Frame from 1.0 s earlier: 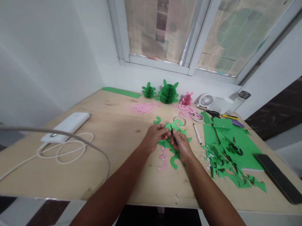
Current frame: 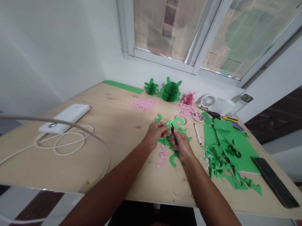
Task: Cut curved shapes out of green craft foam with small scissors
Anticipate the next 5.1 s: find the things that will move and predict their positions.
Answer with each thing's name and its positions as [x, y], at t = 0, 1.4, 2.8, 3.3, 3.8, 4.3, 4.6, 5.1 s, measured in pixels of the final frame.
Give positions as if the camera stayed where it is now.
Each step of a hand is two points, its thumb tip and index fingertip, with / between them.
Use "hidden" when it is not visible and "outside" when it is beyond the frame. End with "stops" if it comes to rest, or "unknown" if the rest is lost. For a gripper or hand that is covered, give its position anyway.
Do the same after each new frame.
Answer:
curved green foam cutout: [176, 121] [174, 123] [172, 125] [171, 124] [169, 124] stops

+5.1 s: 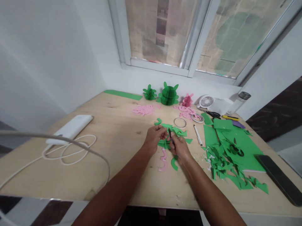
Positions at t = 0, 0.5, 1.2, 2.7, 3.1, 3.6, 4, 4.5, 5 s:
small dark scissors: [170, 134] [170, 135] [167, 138] [167, 139] [167, 140] [168, 141] [168, 141] [168, 140] [169, 138]
curved green foam cutout: [166, 126] [165, 127] [162, 130] [163, 133] stops
left hand: [169, 130]/[166, 133] [167, 130]/[164, 134] [164, 132]/[160, 134] [163, 135]/[159, 136] [163, 135]/[159, 136] [163, 135]/[159, 136] [163, 135]/[159, 137] [163, 135]/[159, 136] [164, 132]/[162, 135]
right hand: [171, 131]/[169, 140] [171, 132]/[168, 141] [168, 134]/[167, 143] [167, 135]/[166, 144] [167, 135]/[166, 145] [167, 135]/[165, 144] [167, 135]/[165, 144] stops

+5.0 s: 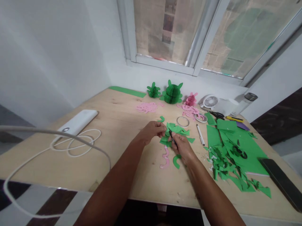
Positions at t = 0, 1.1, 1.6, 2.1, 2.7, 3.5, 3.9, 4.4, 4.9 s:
small dark scissors: [172, 136] [171, 136] [171, 136] [171, 135] [192, 129] [190, 129] [185, 127] [183, 130] [178, 132]
curved green foam cutout: [167, 131] [168, 131] [168, 131] [168, 132] [173, 138] [173, 138] [175, 137] [170, 142] [170, 134]
left hand: [168, 130]/[166, 132] [167, 132]/[165, 134] [168, 132]/[165, 134] [168, 133]/[166, 135] [175, 142]/[173, 144] [171, 144]/[170, 144] [177, 139]/[171, 139] [179, 137]/[173, 138] [175, 132]/[171, 134]
right hand: [172, 132]/[170, 140] [171, 132]/[169, 141] [171, 132]/[169, 141] [171, 132]/[170, 142] [195, 124]/[188, 130] [192, 124]/[185, 131] [182, 128]/[180, 134] [176, 132]/[178, 135] [179, 128]/[177, 137]

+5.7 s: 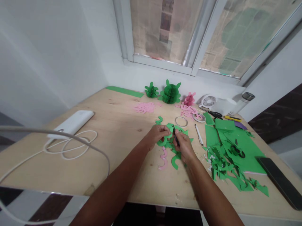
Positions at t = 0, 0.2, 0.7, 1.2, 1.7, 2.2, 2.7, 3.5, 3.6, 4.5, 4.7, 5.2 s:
small dark scissors: [175, 134] [174, 134] [174, 134] [174, 134] [173, 135] [170, 135] [175, 132] [182, 131] [182, 131] [186, 129] [190, 129] [193, 130]
curved green foam cutout: [168, 133] [169, 133] [168, 135] [167, 135] [165, 136] [162, 136] [154, 137] [156, 143] [156, 143] [156, 143] [156, 143] [159, 143]
left hand: [173, 132]/[169, 135] [172, 133]/[169, 136] [173, 133]/[169, 136] [171, 134]/[168, 136] [168, 133]/[165, 135] [165, 133]/[163, 135] [164, 131]/[161, 133] [155, 128]/[158, 127] [152, 127]/[154, 126] [153, 128]/[154, 126] [154, 130]/[155, 128] [164, 137]/[162, 134]
right hand: [176, 129]/[175, 141] [176, 129]/[176, 141] [175, 129]/[175, 141] [175, 129]/[172, 139] [173, 130]/[170, 139] [171, 132]/[169, 142] [176, 129]/[171, 137] [183, 126]/[177, 134] [184, 126]/[178, 133] [188, 125]/[182, 132] [193, 125]/[185, 131] [196, 125]/[189, 131]

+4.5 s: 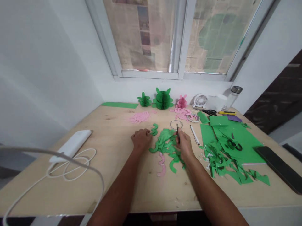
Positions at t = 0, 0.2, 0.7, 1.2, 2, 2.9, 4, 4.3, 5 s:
small dark scissors: [178, 132] [182, 131] [185, 131] [184, 131] [183, 131] [180, 130] [207, 135] [211, 136] [216, 138]
curved green foam cutout: [153, 150] [153, 150] [156, 149] [152, 152] [144, 144] stops
rectangular green foam strip: hidden hidden hidden hidden hidden [174, 130] [198, 135] [201, 136] [205, 137]
bunch of green foam scraps: [171, 150] [171, 150] [171, 150] [171, 150] [171, 150] [171, 150] [182, 158] [188, 157] [198, 161]
left hand: [149, 136]/[149, 134] [149, 137]/[151, 135] [160, 142]/[158, 140] [156, 147]/[153, 147] [161, 142]/[161, 142] [163, 154]/[163, 154] [186, 168]/[185, 154] [196, 175]/[193, 157] [208, 187]/[203, 165]
right hand: [179, 128]/[175, 135] [183, 127]/[178, 134] [187, 126]/[182, 133] [185, 127]/[180, 134] [184, 128]/[179, 134] [173, 132]/[179, 136] [200, 132]/[207, 141] [203, 132]/[211, 142] [208, 135]/[215, 145]

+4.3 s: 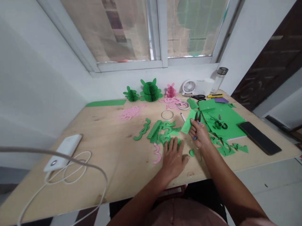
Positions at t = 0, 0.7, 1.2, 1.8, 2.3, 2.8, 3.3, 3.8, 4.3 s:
small dark scissors: [197, 121] [201, 123] [209, 126] [211, 129] [214, 132] [219, 130] stops
rectangular green foam strip: [188, 122] [192, 123] [200, 126] [201, 130] [205, 133] [209, 131] [208, 132] stops
bunch of green foam scraps: [180, 143] [189, 144] [187, 147] [187, 147] [188, 148] [197, 140] [193, 147] [193, 147] [187, 150]
left hand: [187, 156]/[184, 142] [198, 163]/[193, 147] [174, 159]/[176, 148] [174, 150]/[174, 146] [175, 149]/[176, 147] [187, 137]/[188, 135] [179, 143]/[181, 141] [175, 149]/[176, 148] [174, 150]/[177, 147]
right hand: [190, 119]/[197, 126] [194, 121]/[201, 129] [201, 123]/[209, 132] [203, 128]/[210, 137] [207, 130]/[214, 139] [211, 129]/[218, 138] [210, 129]/[218, 139] [210, 130]/[217, 140] [208, 131]/[215, 140]

